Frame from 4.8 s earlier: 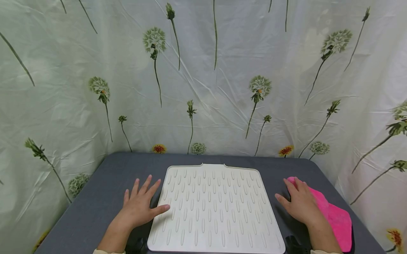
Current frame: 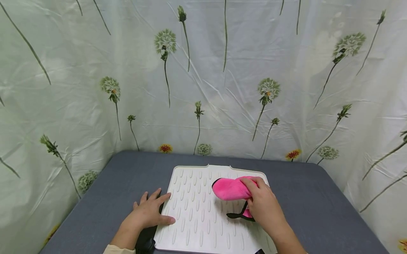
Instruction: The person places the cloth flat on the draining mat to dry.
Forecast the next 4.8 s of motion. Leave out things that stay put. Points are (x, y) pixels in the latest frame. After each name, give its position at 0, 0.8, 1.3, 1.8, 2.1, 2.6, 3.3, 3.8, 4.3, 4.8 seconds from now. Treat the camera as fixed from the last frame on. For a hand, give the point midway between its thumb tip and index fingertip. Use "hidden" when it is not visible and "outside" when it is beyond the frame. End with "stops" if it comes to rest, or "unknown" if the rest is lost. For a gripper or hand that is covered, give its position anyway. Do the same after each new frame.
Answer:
pink cloth with black trim: (236, 189) (215, 198) (212, 202) (220, 203) stops
right hand: (244, 189) (223, 197) (218, 200) (232, 193) (235, 196) (248, 213) (249, 230) (243, 229) (243, 222) (248, 217)

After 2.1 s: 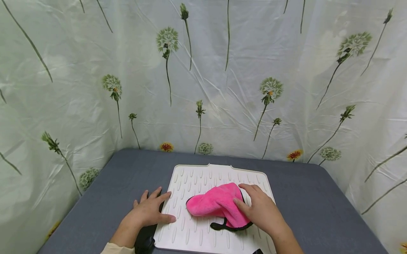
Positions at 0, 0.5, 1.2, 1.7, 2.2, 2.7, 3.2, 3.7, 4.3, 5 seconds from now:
left hand: (171, 206) (176, 200) (190, 200) (193, 202) (193, 206) (190, 203) (185, 200) (181, 200) (174, 203) (200, 192)
right hand: (235, 196) (248, 214) (249, 231) (244, 229) (243, 222) (248, 218) (252, 218) (253, 218) (254, 218) (243, 225)

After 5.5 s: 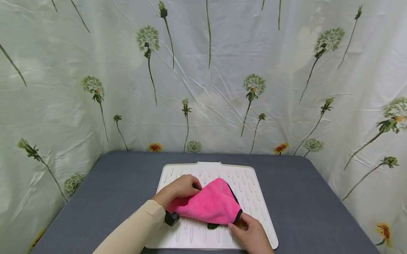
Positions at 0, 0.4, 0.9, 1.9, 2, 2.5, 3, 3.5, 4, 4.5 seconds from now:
left hand: (198, 194) (193, 190) (186, 184) (175, 177) (174, 177) (171, 178) (170, 183) (173, 199) (175, 205) (179, 208)
right hand: (227, 224) (231, 223) (235, 220) (246, 216) (246, 217) (241, 224) (254, 209) (240, 192) (230, 185) (227, 189)

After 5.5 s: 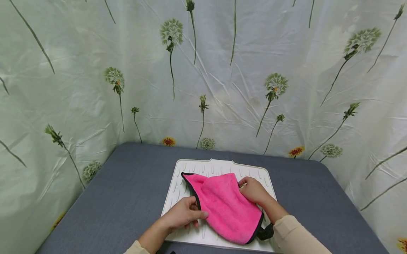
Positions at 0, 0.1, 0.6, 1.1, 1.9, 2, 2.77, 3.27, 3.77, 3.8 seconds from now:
pink cloth with black trim: (228, 206) (227, 206) (222, 204) (221, 203) (220, 204) (221, 205) (224, 205) (220, 204) (215, 210) (215, 210)
left hand: (204, 216) (203, 215) (194, 206) (182, 201) (182, 200) (184, 203) (192, 213) (182, 204) (170, 226) (169, 226)
right hand: (237, 190) (236, 190) (243, 190) (256, 193) (256, 207) (256, 209) (254, 217) (254, 225) (255, 222) (255, 221)

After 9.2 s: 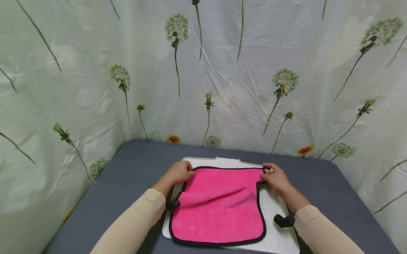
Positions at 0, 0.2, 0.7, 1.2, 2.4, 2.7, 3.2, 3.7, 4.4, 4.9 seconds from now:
left hand: (189, 174) (191, 174) (190, 162) (186, 162) (183, 206) (180, 214) (177, 212) (177, 213) (210, 213) (196, 213)
right hand: (261, 172) (264, 172) (261, 162) (257, 162) (261, 222) (263, 224) (267, 224) (268, 225) (233, 215) (251, 211)

